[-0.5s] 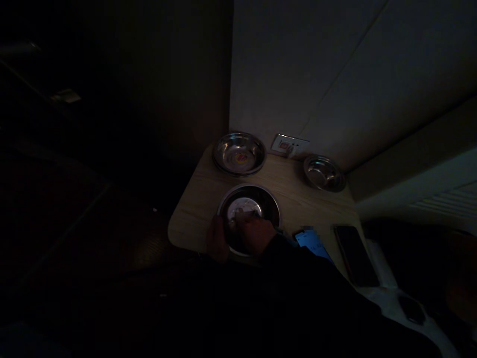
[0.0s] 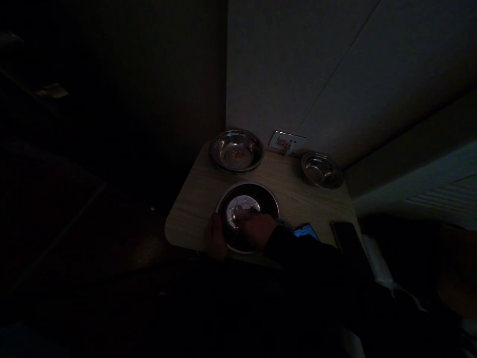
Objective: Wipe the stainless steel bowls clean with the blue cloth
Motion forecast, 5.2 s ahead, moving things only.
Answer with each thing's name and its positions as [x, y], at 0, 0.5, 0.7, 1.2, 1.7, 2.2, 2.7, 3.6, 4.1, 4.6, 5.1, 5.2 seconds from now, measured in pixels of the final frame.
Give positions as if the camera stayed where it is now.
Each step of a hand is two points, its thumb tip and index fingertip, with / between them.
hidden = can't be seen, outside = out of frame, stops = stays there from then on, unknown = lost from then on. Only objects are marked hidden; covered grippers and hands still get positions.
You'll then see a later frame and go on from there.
blue cloth: [240, 232] [243, 232] [237, 230] [234, 226] [242, 231] [241, 231] [234, 225] [239, 234] [239, 235] [258, 235] [253, 240] [256, 239]
large stainless steel bowl: [247, 217] [248, 218] [248, 218] [247, 216] [250, 218] [250, 219] [250, 218] [249, 218] [252, 222] [256, 223] [259, 227] [260, 226]
left hand: [219, 220]/[219, 213] [218, 216]/[223, 212] [217, 216]/[222, 213] [220, 215]/[220, 210] [219, 214]/[226, 211] [217, 216]/[223, 213] [217, 217]/[222, 214] [219, 218]/[219, 214] [221, 214]/[228, 213] [229, 209]/[236, 209] [228, 213]/[236, 207] [228, 214]/[236, 210]
right hand: [243, 228]/[239, 228] [248, 231]/[246, 231] [239, 224]/[235, 219] [238, 220]/[235, 216] [244, 221]/[238, 218] [241, 221]/[236, 218] [235, 216]/[232, 212] [241, 229]/[239, 228] [241, 231]/[239, 231] [260, 231]/[260, 234] [254, 235]/[253, 237] [256, 236]/[253, 235]

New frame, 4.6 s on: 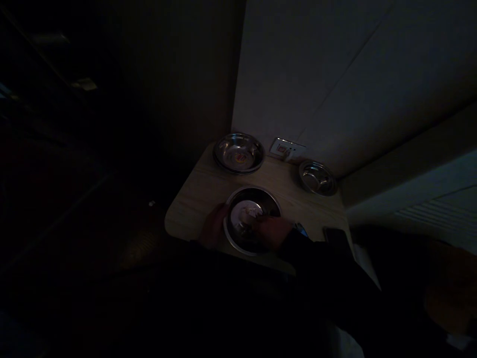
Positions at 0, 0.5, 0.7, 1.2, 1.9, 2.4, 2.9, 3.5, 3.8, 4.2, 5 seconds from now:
blue cloth: [253, 233] [248, 238] [251, 237] [236, 231] [239, 234] [242, 230] [240, 228] [249, 231] [244, 228] [242, 225] [260, 225]
right hand: [256, 229]/[255, 232] [250, 233]/[249, 235] [252, 234]/[249, 233] [235, 224]/[232, 222] [240, 228]/[237, 228] [241, 221]/[240, 220] [240, 219]/[238, 216] [248, 223]/[245, 221] [244, 220]/[242, 218] [240, 216]/[237, 215] [263, 225]/[260, 226]

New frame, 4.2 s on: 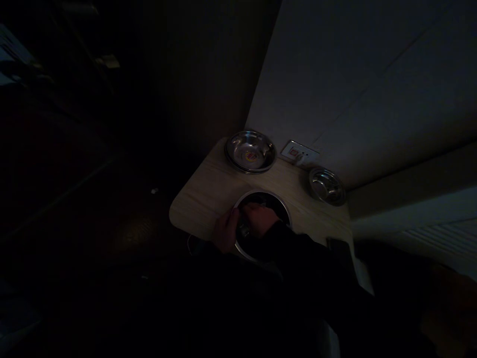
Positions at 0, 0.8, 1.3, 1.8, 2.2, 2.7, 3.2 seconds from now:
blue cloth: [246, 224] [263, 226] [250, 214] [263, 229] [265, 231] [290, 226] [280, 231]
right hand: [245, 214]/[242, 213] [267, 226]/[264, 227] [252, 210]/[250, 208] [265, 228]/[259, 227] [268, 244]/[266, 224] [294, 219]/[281, 208] [289, 211]/[282, 200]

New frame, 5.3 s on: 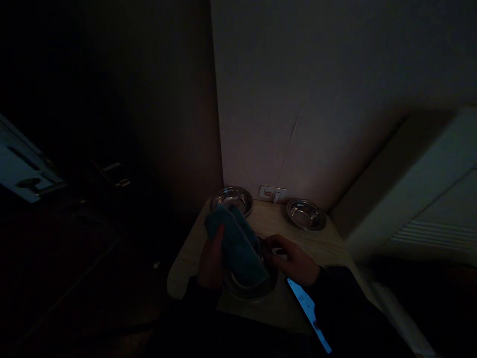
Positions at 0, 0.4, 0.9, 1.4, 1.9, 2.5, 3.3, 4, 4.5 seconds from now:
blue cloth: hidden [256, 250] [253, 263] [262, 277] [289, 245] [261, 261] [255, 267] stops
right hand: [264, 255]/[264, 248] [263, 230]/[269, 211] [259, 258]/[260, 251] [264, 264]/[262, 252] [294, 243]/[292, 234] [259, 273]/[256, 263] [250, 285]/[245, 275] [246, 277]/[245, 279] [248, 280]/[245, 282]

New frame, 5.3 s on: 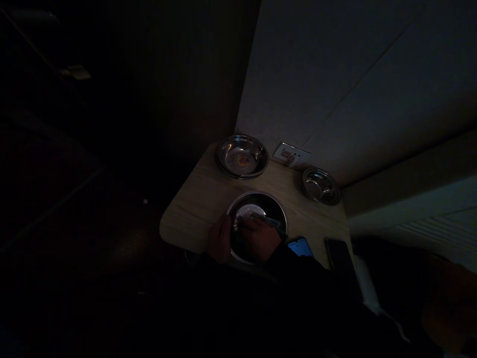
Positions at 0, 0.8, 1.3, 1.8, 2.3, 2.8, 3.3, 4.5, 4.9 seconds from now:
blue cloth: [257, 226] [252, 217] [287, 221] [257, 242] [256, 221] [271, 230] [267, 233] [243, 239] [246, 239]
left hand: [228, 215]/[236, 217] [228, 216]/[233, 215] [233, 216]/[235, 211] [245, 232]/[245, 220] [233, 223]/[237, 220] [231, 225]/[233, 223] unknown
right hand: [242, 233]/[238, 232] [237, 227]/[234, 227] [272, 231]/[268, 230] [256, 242]/[253, 238] [246, 222]/[244, 218] [257, 247]/[256, 250] [247, 241]/[243, 242] [245, 233]/[242, 232] [248, 236]/[244, 236]

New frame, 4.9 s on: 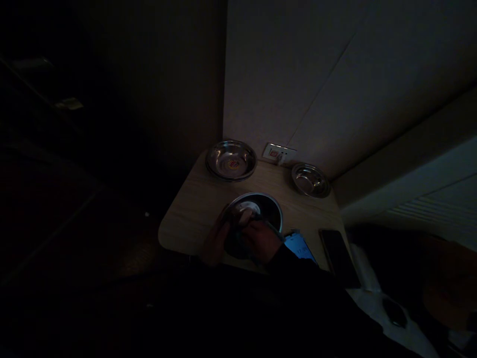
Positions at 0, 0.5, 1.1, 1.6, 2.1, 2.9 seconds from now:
blue cloth: [241, 239] [257, 229] stops
left hand: [228, 221]/[229, 207] [223, 219]/[229, 216] [221, 223]/[223, 217] [219, 222]/[221, 216] [224, 225]/[224, 219] [221, 219]/[226, 217]
right hand: [243, 236]/[240, 236] [247, 239]/[245, 239] [244, 238]/[240, 239] [245, 236]/[241, 237] [241, 239]/[239, 241] [236, 230]/[232, 226]

